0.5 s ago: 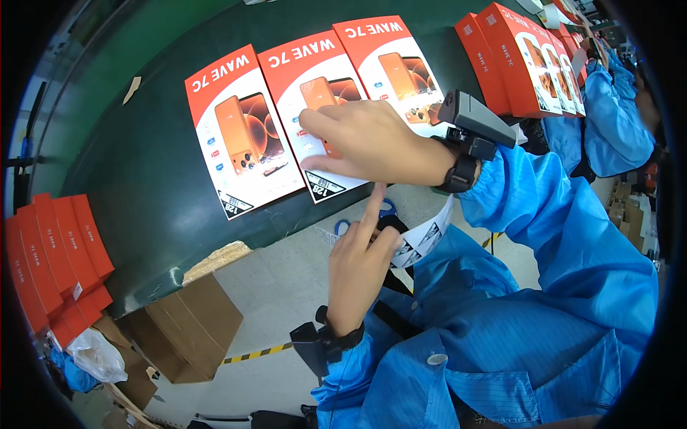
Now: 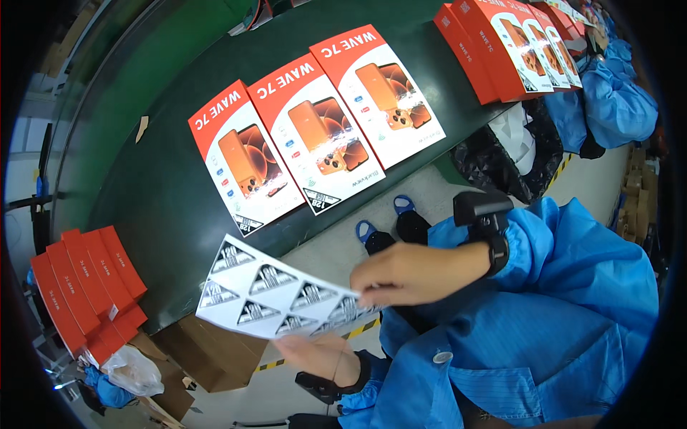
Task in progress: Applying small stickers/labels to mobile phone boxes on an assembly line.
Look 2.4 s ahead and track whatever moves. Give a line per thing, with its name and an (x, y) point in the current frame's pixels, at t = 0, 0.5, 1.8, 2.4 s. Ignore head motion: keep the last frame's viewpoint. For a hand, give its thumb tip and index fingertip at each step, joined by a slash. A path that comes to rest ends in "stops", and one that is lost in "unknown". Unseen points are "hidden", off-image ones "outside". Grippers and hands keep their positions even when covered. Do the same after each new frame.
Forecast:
white sheet of triangular stickers: (283, 295) (312, 290) (436, 202) (440, 197)
black triangular 128 sticker: hidden (370, 261) (388, 160) (388, 162)
left hand: (283, 328)/(272, 309) (348, 291)/(318, 276) (419, 208)/(419, 202) (422, 207)/(422, 198)
right hand: (364, 295)/(358, 280) (379, 283)/(361, 266) (389, 154)/(387, 150) (386, 155)/(382, 149)

